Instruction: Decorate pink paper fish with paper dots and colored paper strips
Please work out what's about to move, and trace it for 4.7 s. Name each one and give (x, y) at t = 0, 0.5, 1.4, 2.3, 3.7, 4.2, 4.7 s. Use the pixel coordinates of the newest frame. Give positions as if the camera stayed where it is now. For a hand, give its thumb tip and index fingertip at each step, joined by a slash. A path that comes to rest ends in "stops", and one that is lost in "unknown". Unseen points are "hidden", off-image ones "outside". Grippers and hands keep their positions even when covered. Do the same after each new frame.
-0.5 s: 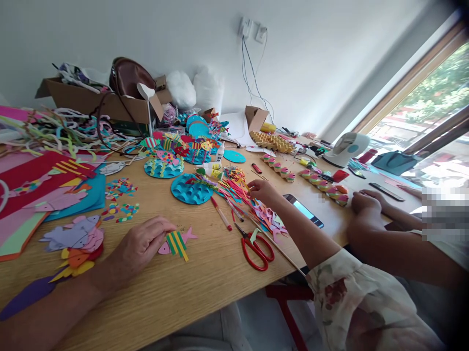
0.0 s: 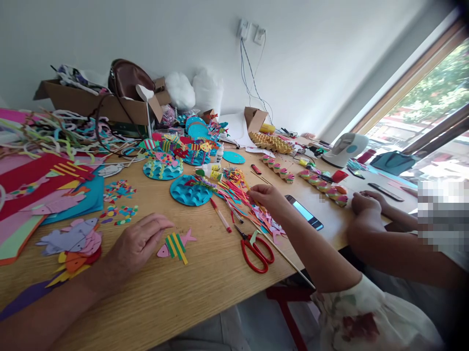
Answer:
yellow paper strip: (244, 191) (217, 235) (211, 248) (196, 258) stops
left hand: (165, 230)/(175, 230) (204, 213)/(199, 218) (198, 225)/(191, 234) (179, 230)/(180, 234) stops
right hand: (247, 193)/(249, 199) (205, 230)/(210, 237) (207, 244)/(193, 238) (193, 256)/(185, 259) (196, 258)/(185, 261) (194, 259)/(185, 262) (186, 268)/(183, 263)

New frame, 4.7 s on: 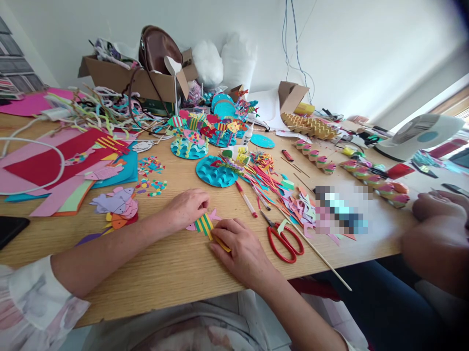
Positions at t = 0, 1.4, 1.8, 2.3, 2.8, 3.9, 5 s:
left hand: (203, 208)/(205, 212) (200, 209)/(201, 215) (211, 258)/(220, 257) (209, 261)/(220, 254) (208, 262)/(221, 257) (196, 218)/(207, 216) (205, 243)/(213, 240)
right hand: (211, 244)/(208, 239) (212, 215)/(210, 224) (212, 215)/(212, 224) (208, 211)/(207, 220) (213, 212)/(209, 220) (214, 219)/(212, 229) (213, 214)/(210, 222)

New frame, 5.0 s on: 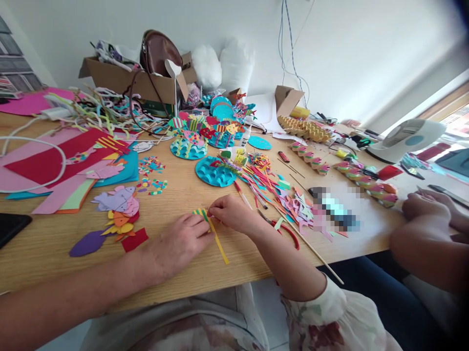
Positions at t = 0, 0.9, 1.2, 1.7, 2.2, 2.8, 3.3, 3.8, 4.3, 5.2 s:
yellow paper strip: (217, 239) (217, 239) (217, 240) (217, 239) (217, 238) (219, 242) (217, 234) (219, 239) (235, 246) (244, 221)
left hand: (205, 240)/(213, 237) (208, 246)/(214, 245) (192, 214)/(207, 213) (197, 210)/(206, 211) (196, 213)/(205, 215) (202, 222)/(216, 227) (200, 223)/(214, 231) (200, 220)/(219, 219) (203, 226)/(220, 222) (201, 228)/(213, 226)
right hand: (212, 212)/(209, 220) (211, 205)/(206, 214) (212, 213)/(211, 223) (216, 217)/(214, 226) (231, 236)/(225, 238) (233, 264)/(230, 266) (230, 264)/(232, 270) (238, 254)/(234, 259) (243, 251)/(238, 253) (260, 232)/(259, 238)

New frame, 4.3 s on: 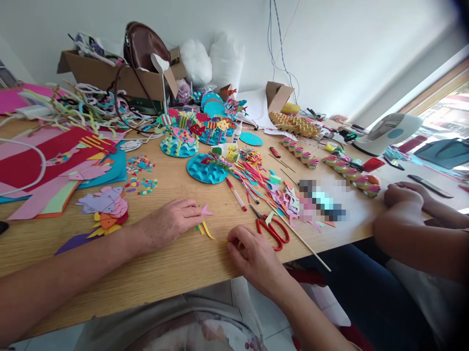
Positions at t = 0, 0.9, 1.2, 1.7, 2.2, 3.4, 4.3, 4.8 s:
yellow paper strip: (226, 242) (235, 216) (246, 213) (259, 200) (250, 193) stops
left hand: (195, 223)/(212, 218) (193, 225)/(205, 223) (192, 222)/(207, 221) (197, 228)/(203, 236) (183, 213)/(199, 210) (184, 204)/(192, 202) stops
right hand: (234, 246)/(230, 248) (251, 227)/(250, 232) (260, 226)/(257, 231) (269, 208)/(266, 213) (263, 216)/(250, 216) (284, 179)/(273, 181) unknown

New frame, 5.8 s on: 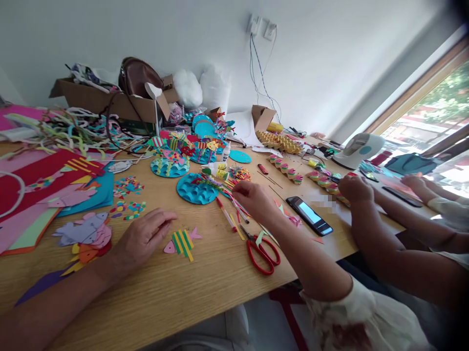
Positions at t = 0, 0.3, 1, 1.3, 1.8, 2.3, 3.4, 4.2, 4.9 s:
green paper strip: (226, 188) (200, 221) (197, 231) (199, 233) (198, 235) (197, 234) (191, 239) stops
left hand: (171, 225)/(178, 222) (193, 223)/(194, 243) (200, 224)/(191, 235) (201, 227)/(193, 236) (202, 226)/(196, 236) (198, 226)/(193, 230) (187, 226)/(187, 231) stops
right hand: (236, 194)/(233, 195) (210, 224)/(207, 231) (203, 237)/(201, 242) (207, 241)/(202, 245) (205, 244)/(199, 245) (203, 246)/(201, 247) (200, 252)/(197, 251) stops

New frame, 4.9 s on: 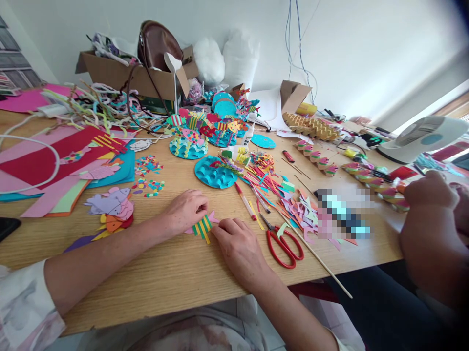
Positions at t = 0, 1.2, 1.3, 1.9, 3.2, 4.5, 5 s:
green paper strip: (208, 221) (208, 222) (208, 222) (208, 222) (211, 229) (213, 231) hidden
left hand: (204, 210)/(204, 215) (207, 210)/(205, 213) (206, 210)/(206, 214) (204, 207)/(206, 212) (197, 231)/(212, 227) (200, 234)/(211, 230) unknown
right hand: (218, 236)/(212, 234) (216, 237)/(213, 239) (214, 237)/(211, 239) (219, 233)/(216, 236) (218, 220)/(210, 224) (211, 201)/(209, 211) (176, 214)/(175, 219)

